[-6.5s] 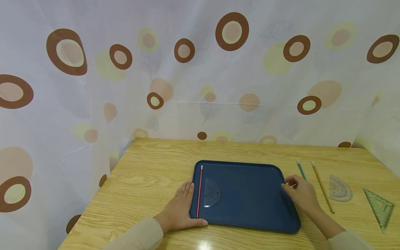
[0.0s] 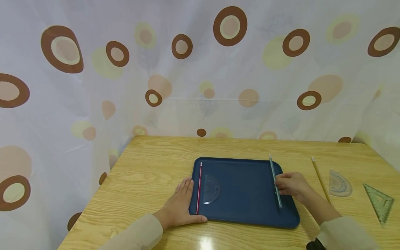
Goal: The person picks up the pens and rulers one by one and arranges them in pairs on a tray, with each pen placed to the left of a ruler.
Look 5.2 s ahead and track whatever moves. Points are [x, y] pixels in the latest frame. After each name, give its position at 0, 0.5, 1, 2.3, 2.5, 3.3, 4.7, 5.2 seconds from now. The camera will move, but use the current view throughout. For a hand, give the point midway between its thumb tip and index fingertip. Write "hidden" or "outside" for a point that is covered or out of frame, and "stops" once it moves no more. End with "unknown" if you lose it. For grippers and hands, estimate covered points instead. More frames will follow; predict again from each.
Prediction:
teal pencil: [276, 182] [269, 183] [263, 184] [243, 186] [241, 186] [233, 187] [228, 189] [226, 189]
right hand: [277, 178] [271, 180] [266, 181] [246, 184] [244, 184] [237, 185] [232, 188] [232, 187]

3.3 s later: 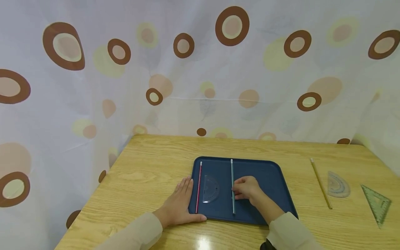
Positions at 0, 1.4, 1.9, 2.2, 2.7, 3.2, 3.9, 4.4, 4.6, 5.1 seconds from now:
right hand: [236, 184] [232, 187] [231, 187] [231, 187] [230, 185] [233, 179] [242, 178] [251, 177] [255, 177] [269, 176]

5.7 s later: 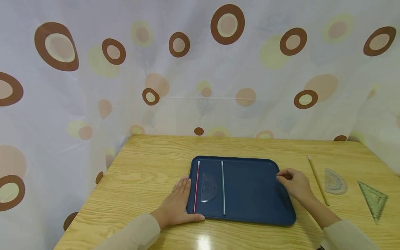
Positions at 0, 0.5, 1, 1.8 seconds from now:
right hand: [278, 175] [287, 176] [299, 178] [317, 182]

